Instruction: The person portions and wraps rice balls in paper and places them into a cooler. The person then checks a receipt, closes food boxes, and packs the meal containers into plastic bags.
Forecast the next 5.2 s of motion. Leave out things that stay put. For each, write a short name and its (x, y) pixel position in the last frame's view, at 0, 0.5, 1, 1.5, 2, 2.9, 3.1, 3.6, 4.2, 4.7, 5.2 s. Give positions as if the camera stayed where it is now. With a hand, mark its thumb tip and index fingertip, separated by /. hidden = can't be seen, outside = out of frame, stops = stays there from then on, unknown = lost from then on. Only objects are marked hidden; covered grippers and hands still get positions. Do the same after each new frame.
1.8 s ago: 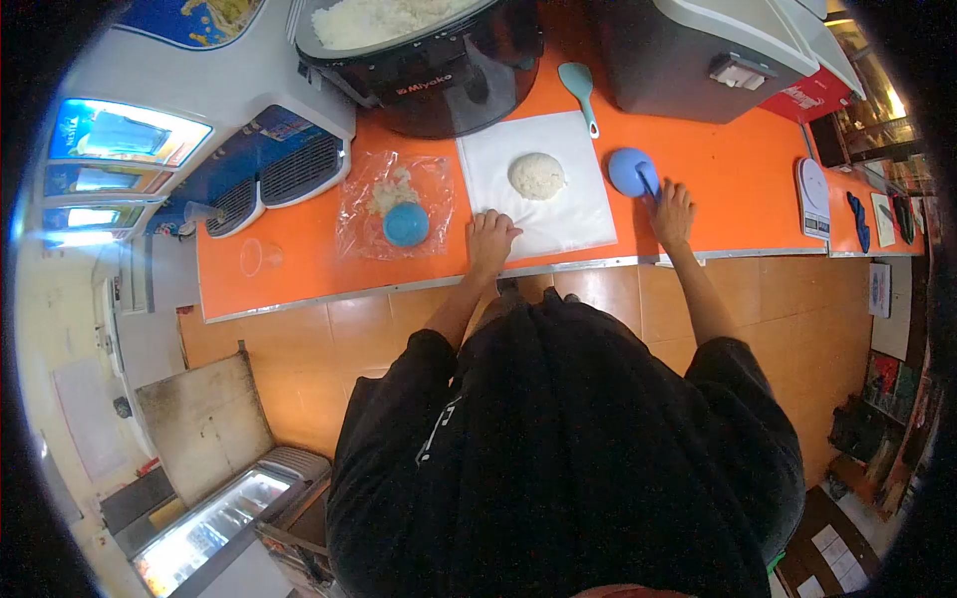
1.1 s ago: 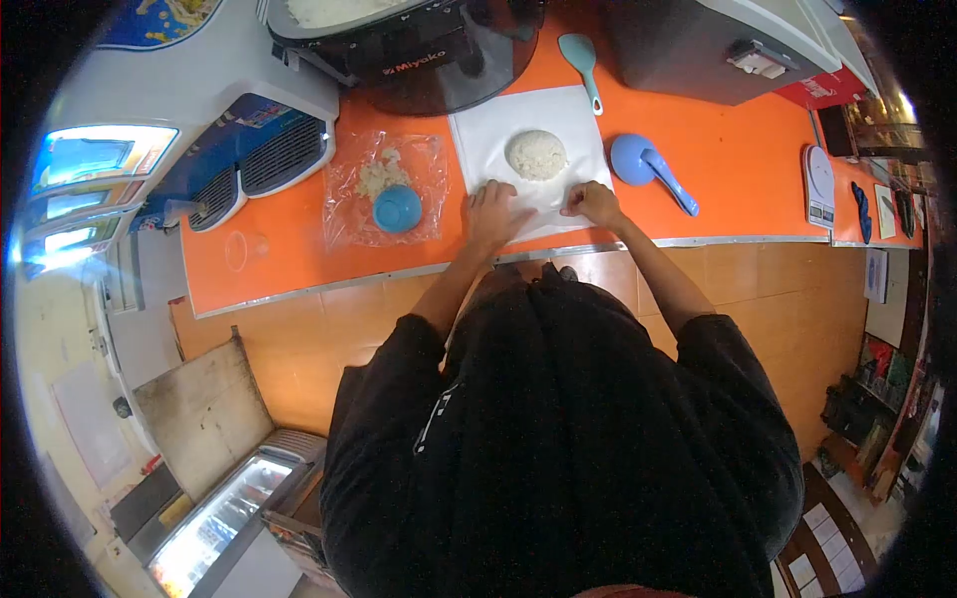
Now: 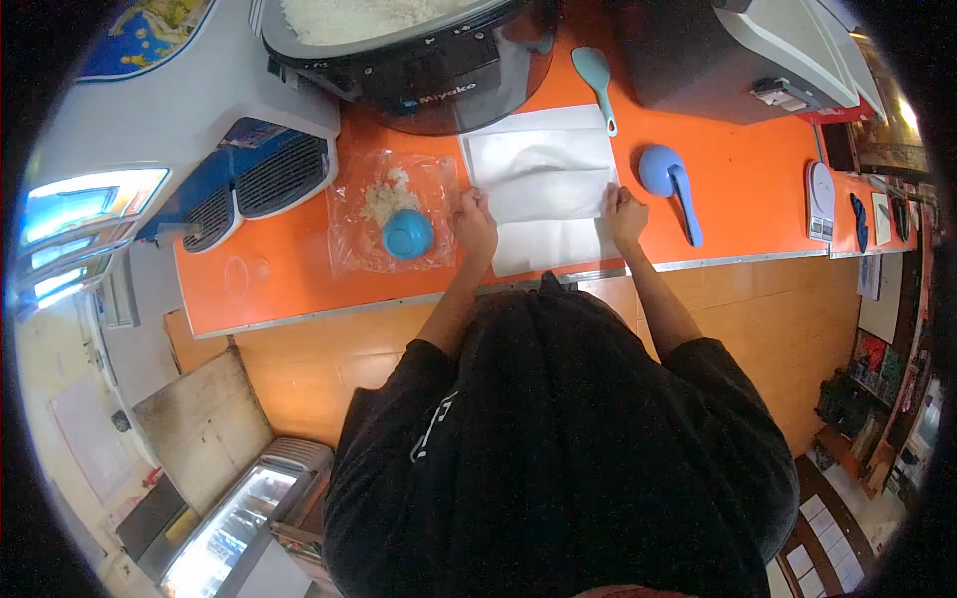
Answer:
teal rice paddle: (595, 81) (595, 81) (595, 81) (595, 81) (595, 81) (595, 81) (595, 81) (595, 81) (595, 81) (595, 64) outside
small blue bowl: (407, 235) (407, 235) (407, 235) (407, 235) (407, 235) (407, 235) (407, 235) (404, 234) (400, 233) (386, 226) (288, 85)
rice ball in white paper wrapper: (544, 176) (542, 182) (557, 189) (553, 190) (561, 194) (835, 89) outside outside hidden hidden hidden
left hand: (483, 195)/(474, 192) (570, 223)/(569, 187) (537, 180)/(542, 167) (520, 198)/(520, 187) (543, 191)/(534, 189) (846, 148)/(811, 69) (785, 169)/(785, 111) (677, 155)/(639, 119) (462, 221)/(423, 196) (403, 243)/(359, 218) (254, 108)/(223, 108)
right hand: (610, 187)/(619, 201) (568, 143)/(565, 138) (589, 203)/(580, 189) (592, 197)/(594, 183) (582, 214)/(586, 200) (847, 72)/(837, 70) unknown

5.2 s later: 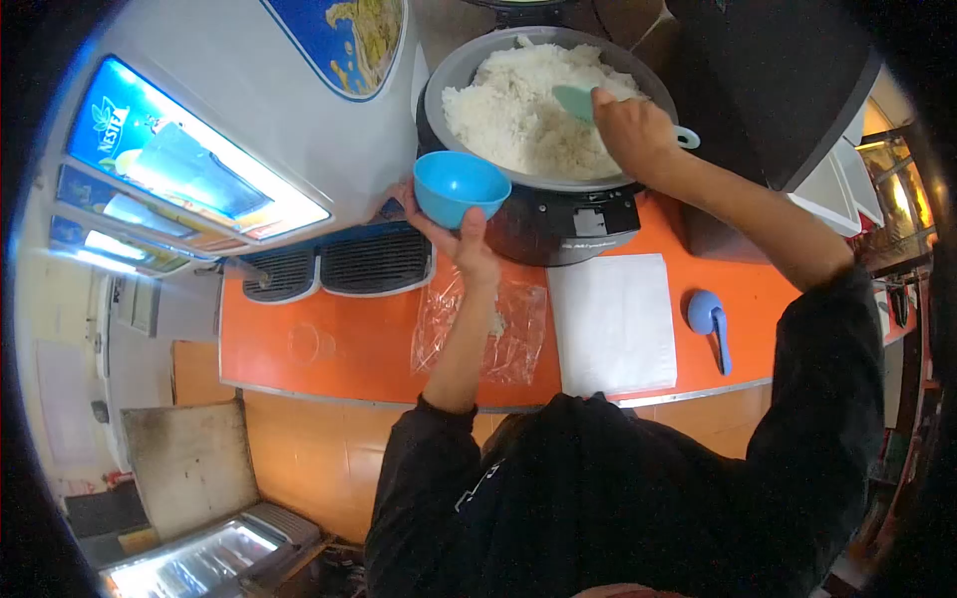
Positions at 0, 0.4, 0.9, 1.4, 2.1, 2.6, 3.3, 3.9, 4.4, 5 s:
teal rice paddle: (586, 106) (540, 111) (535, 121) (514, 119) (549, 137) (576, 70) (571, 29) (529, 138) (508, 126) (512, 83)
small blue bowl: (461, 188) (449, 180) (451, 186) (453, 180) (455, 173) (534, 109) (472, 97) (435, 194) (426, 186) (440, 166)
left hand: (473, 209)/(409, 184) (443, 196)/(411, 179) (448, 200)/(427, 174) unknown
right hand: (609, 113)/(612, 103) (556, 140)/(566, 137) (540, 141)/(552, 130) (528, 137)/(539, 129) (537, 139)/(553, 147) (614, 101)/(612, 83) (599, 36)/(596, 23) (551, 157)/(557, 151) (522, 149)/(533, 150) (526, 100)/(537, 108)

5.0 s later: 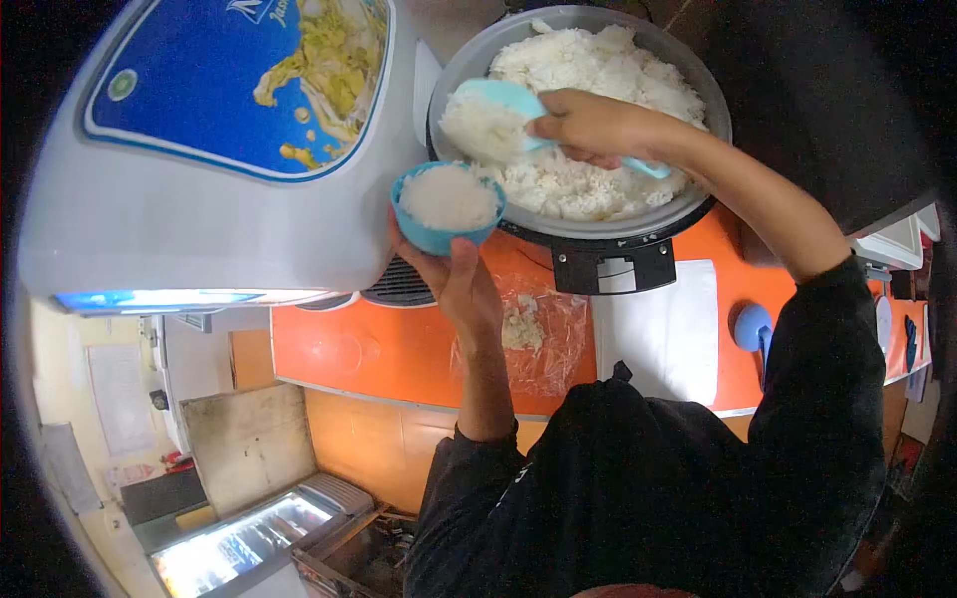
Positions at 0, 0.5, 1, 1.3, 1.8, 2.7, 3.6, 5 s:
teal rice paddle: (511, 114) (577, 28) (545, 107) (540, 106) (580, 139) (531, 83) (541, 103) (545, 73)
small blue bowl: (447, 208) (505, 126) (535, 136) (498, 141) (412, 127) (428, 192) (505, 192) (499, 113)
left hand: (460, 234)/(393, 207) (488, 160)/(462, 100) (508, 154)/(507, 94) (458, 164)/(483, 103) (358, 169)/(395, 99) (382, 244)/(406, 165) (449, 229)/(478, 155) (432, 129)/(470, 80)
right hand: (533, 132)/(549, 136) (633, 61)/(639, 50) (580, 96)/(633, 149) (585, 93)/(628, 128) (640, 174)/(632, 155) (544, 80)/(579, 81) (596, 146)/(605, 125) (579, 60)/(633, 97)

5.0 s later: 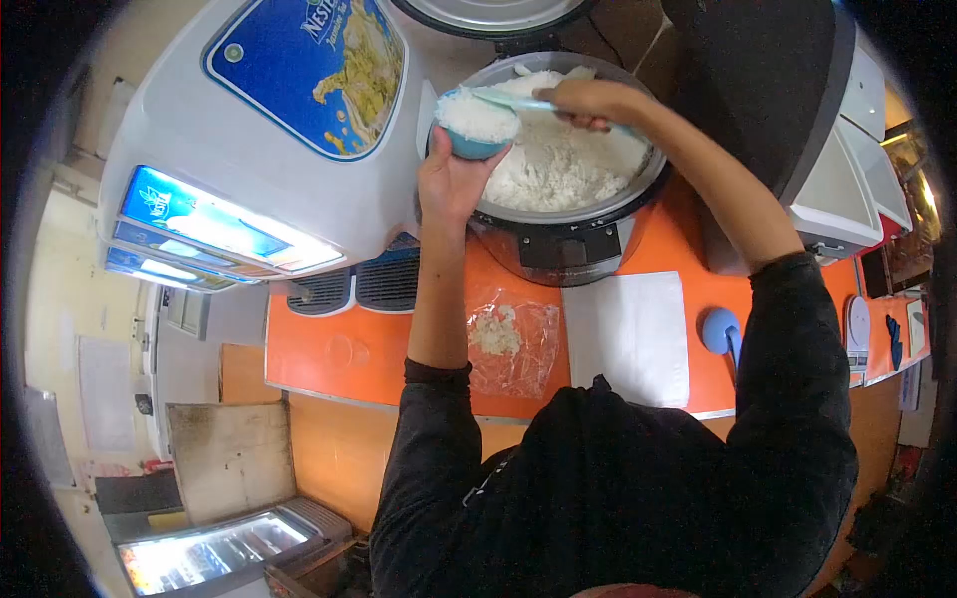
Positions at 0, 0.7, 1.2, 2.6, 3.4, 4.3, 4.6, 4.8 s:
teal rice paddle: (516, 102) (518, 163) stops
small blue bowl: (477, 126) (656, 351) (652, 327) (503, 351) stops
left hand: (430, 130)/(459, 103) (637, 381)/(620, 334) (603, 406)/(609, 381) (623, 393)/(616, 382) (641, 392)/(637, 380) (641, 368)/(636, 353) (597, 362)/(591, 357) (595, 341)/(581, 339)
right hand: (535, 88)/(573, 112) (685, 335)/(644, 336) (640, 345)/(662, 318) (646, 391)/(655, 385) (650, 383)/(661, 380) (668, 366)/(676, 353) (681, 337)/(678, 345) (682, 335)/(682, 347)

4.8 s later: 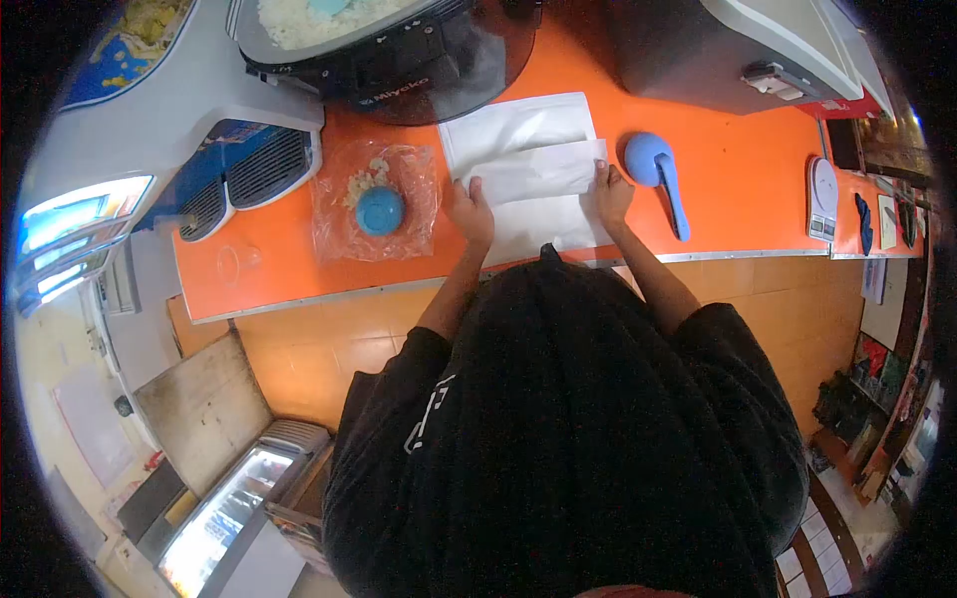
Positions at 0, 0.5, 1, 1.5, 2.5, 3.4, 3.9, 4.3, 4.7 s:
rice ball in white paper wrapper: (531, 166) (524, 171) (535, 175) (525, 172) (539, 173) (554, 173) (666, 158) (676, 128) (697, 127)
left hand: (479, 178)/(465, 179) (559, 210)/(555, 175) (525, 182)/(520, 152) (476, 166)/(477, 151) (506, 147)/(502, 136) (565, 173)/(537, 162) (679, 179)/(661, 133) (701, 169)/(700, 121) (694, 142)/(711, 119)
right hand: (596, 163)/(600, 179) (551, 118)/(553, 105) (573, 171)/(563, 163) (579, 177)/(573, 169) (586, 155)/(592, 151) (584, 187)/(584, 182) (697, 148)/(685, 149) (704, 111)/(701, 128) (724, 154)/(725, 142)

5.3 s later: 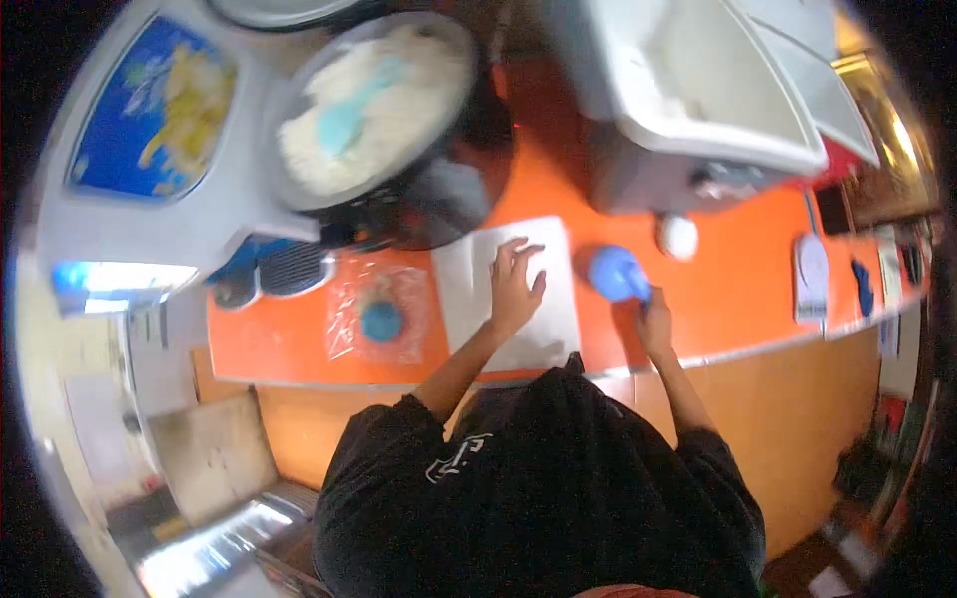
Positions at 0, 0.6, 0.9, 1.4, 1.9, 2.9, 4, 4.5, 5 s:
blue rice mold scoop: (619, 277) (372, 126) (365, 131) (355, 152) (341, 159) (341, 159) (332, 159) (292, 112) (343, 169)
teal rice paddle: (351, 114) (351, 114) (362, 102) (325, 61) (272, 98) (243, 120) (343, 329) (329, 326) (329, 326)
left hand: (543, 278)/(537, 249) (337, 249)/(275, 230) (306, 130)/(296, 105) (285, 109)/(280, 100) (239, 115)/(237, 118) (233, 128)/(225, 133) (335, 317)/(328, 309) (328, 259)/(274, 223) (333, 255)/(276, 221)
right hand: (639, 300)/(646, 289) (401, 106)/(399, 94) (398, 102)/(390, 94) (377, 155)/(385, 140) (332, 121)/(336, 109) (278, 106)/(286, 81) (360, 154)/(357, 131) (312, 99)/(307, 88) (358, 148)/(352, 137)

